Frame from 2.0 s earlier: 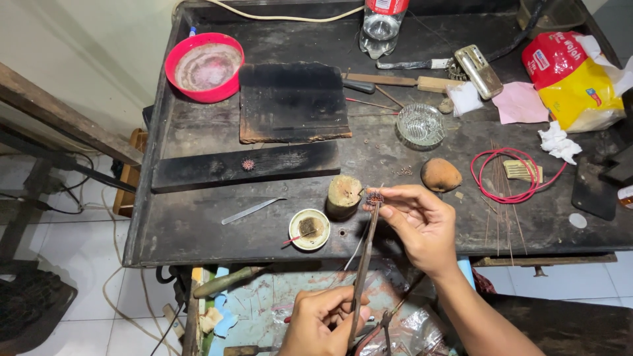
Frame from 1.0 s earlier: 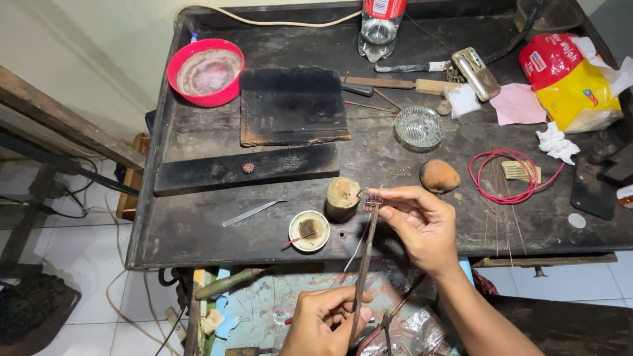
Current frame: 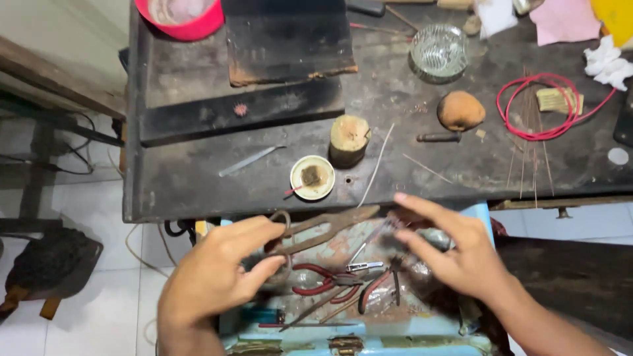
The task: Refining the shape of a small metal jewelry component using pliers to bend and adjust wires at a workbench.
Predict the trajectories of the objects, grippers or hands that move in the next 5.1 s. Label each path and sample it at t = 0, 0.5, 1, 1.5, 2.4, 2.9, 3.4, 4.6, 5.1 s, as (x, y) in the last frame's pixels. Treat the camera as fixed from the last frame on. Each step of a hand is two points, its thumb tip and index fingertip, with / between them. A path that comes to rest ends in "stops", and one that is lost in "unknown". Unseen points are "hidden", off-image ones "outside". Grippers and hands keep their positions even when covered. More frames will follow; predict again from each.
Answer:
small copper wire jewelry piece: (394, 223) (428, 184) (392, 127) (384, 153) (369, 179) (363, 189) (362, 193) stops
metal shears with loop handles: (315, 232) (298, 254) (247, 262) stops
red-handled pliers: (331, 280) (331, 280) (323, 275) (312, 270) (341, 213) (328, 221) (315, 225) (319, 231) (323, 230)
left hand: (280, 260)/(284, 233) (289, 270)/(283, 258) (323, 297)/(337, 284) (345, 308)/(343, 289) (325, 209)/(345, 208) (337, 220)/(356, 227) (331, 221)/(351, 224) (338, 226)/(350, 238) (342, 224)/(350, 238)
right hand: (401, 239)/(401, 199) (426, 202)/(430, 171) (389, 141)/(397, 114) (385, 168)/(391, 141) (370, 193)/(375, 170) (366, 200)/(368, 178) (363, 205)/(364, 183) (366, 202)/(351, 181) (366, 199)/(350, 179)

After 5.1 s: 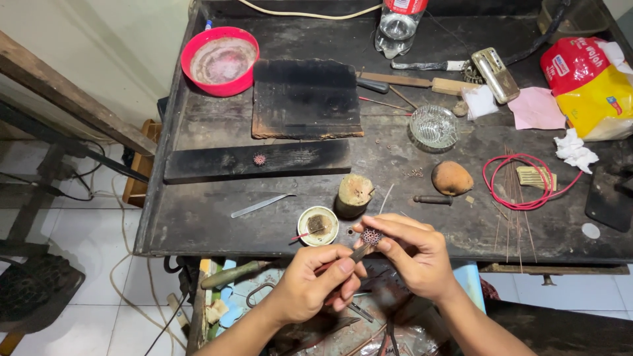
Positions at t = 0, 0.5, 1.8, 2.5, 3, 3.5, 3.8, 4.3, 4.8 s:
small copper wire jewelry piece: (371, 236) (372, 241) (372, 241) (375, 242) (370, 249) (375, 241) (375, 243) (371, 247) (365, 255)
red-handled pliers: (346, 263) (347, 261) (350, 263) (348, 267) (346, 271) (349, 271) (352, 275) stops
left hand: (354, 262)/(360, 277) (351, 262)/(363, 268) (352, 264)/(363, 272) (352, 270)/(364, 276) (354, 274)/(363, 280) (355, 277)/(367, 278) (361, 280)/(368, 285) stops
right hand: (378, 240)/(364, 221) (376, 249)/(375, 231) (376, 251)/(384, 236) (379, 252)/(381, 233) (378, 252)/(370, 238) (383, 250)/(378, 231) (385, 247)/(380, 235) (381, 251)/(379, 241) (374, 253)/(373, 249)

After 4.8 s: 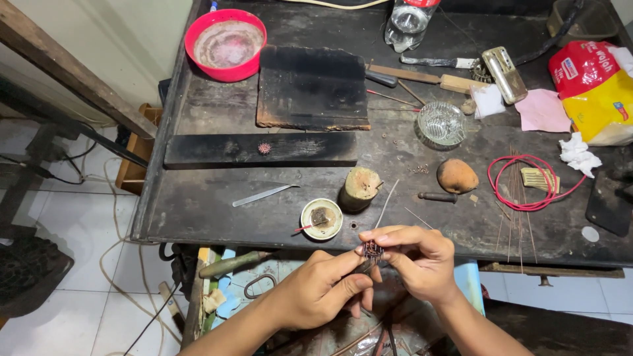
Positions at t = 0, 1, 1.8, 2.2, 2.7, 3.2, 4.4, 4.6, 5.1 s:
small copper wire jewelry piece: (373, 250) (371, 251) (380, 231) (374, 233) (375, 234) (381, 229) (374, 245) (373, 245) (369, 243)
left hand: (369, 278)/(375, 282) (368, 277)/(372, 283) (362, 261)/(380, 268) (359, 255)/(376, 267) (357, 255)/(367, 270) (371, 271)/(388, 257) (362, 265)/(364, 275) (362, 266)/(359, 278) (367, 271)/(369, 287)
right hand: (381, 248)/(381, 244) (380, 253)/(380, 245) (376, 244)/(392, 229) (377, 246)/(389, 228) (374, 246)/(388, 217) (378, 244)/(388, 223) (373, 257)/(384, 239) (372, 258)/(383, 240) (378, 247)/(369, 230)

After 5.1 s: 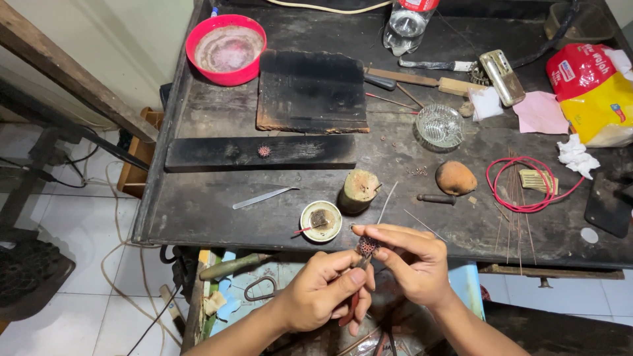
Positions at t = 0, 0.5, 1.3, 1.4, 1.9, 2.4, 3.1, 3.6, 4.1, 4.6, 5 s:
small copper wire jewelry piece: (367, 245) (369, 245) (374, 250) (372, 247) (365, 250) (373, 249) (370, 248) (367, 255) (368, 256) (365, 258) (366, 261)
left hand: (365, 273)/(367, 288) (366, 274)/(364, 288) (361, 269)/(358, 284) (362, 271)/(362, 285) (365, 275)/(363, 292) (363, 270)/(364, 282) (366, 277)/(363, 289) (366, 279)/(355, 297) (369, 283)/(365, 300) (366, 281)/(355, 303) (366, 283)/(345, 301)
right hand: (376, 249)/(367, 232) (375, 252)/(371, 235) (369, 263)/(385, 246) (373, 259)/(378, 240) (376, 255)/(363, 233) (370, 260)/(387, 246) (376, 256)/(373, 240) (379, 260)/(371, 248) (381, 258)/(369, 246) (377, 261)/(369, 250) (378, 264)/(371, 254)

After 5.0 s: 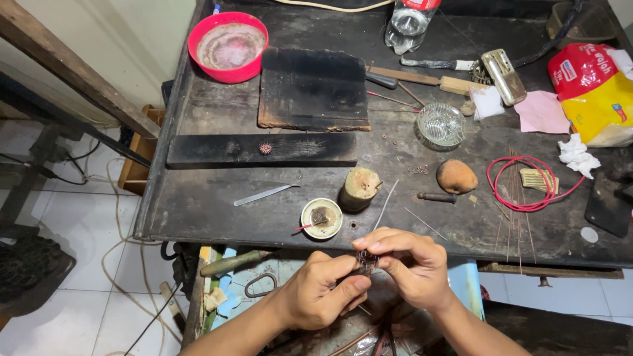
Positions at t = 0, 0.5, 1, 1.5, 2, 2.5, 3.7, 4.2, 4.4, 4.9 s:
small copper wire jewelry piece: (367, 258) (375, 249) (372, 252) (373, 251) (372, 240) (366, 243) (362, 243) (367, 237) (366, 239) (371, 238)
left hand: (367, 279)/(346, 297) (363, 273)/(360, 287) (362, 273)/(354, 287) (364, 273)/(358, 289) (368, 272)/(377, 280) (366, 273)/(380, 279) (364, 268)/(369, 285) (367, 270)/(379, 277) stops
right hand: (379, 261)/(372, 251) (375, 258)/(392, 250) (373, 258)/(388, 255) (373, 260)/(389, 252) (380, 251)/(378, 228) (375, 252)/(371, 242) (371, 252)/(371, 242) (375, 247)/(375, 231) (373, 248)/(377, 229) (377, 247)/(385, 228)

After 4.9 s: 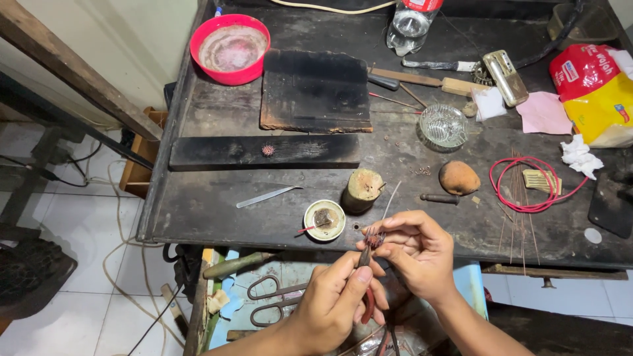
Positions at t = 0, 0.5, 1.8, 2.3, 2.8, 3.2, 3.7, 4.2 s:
small copper wire jewelry piece: (374, 239) (372, 234) (378, 232) (381, 223) (380, 224) (367, 239) stops
red-handled pliers: (364, 269) (365, 265) (364, 266) (389, 311) (377, 291) (364, 268) stops
left hand: (367, 270)/(380, 278) (369, 268)/(380, 272) (369, 267)/(377, 275) (392, 320)/(393, 314) (384, 292)/(391, 286) (367, 270)/(380, 274) (366, 270)/(378, 274) (365, 267)/(374, 277)
right hand: (379, 248)/(388, 230) (381, 241)/(378, 227) (379, 243)/(383, 221) (381, 235)/(387, 210) (388, 233)/(387, 213) (374, 248)/(374, 232) stops

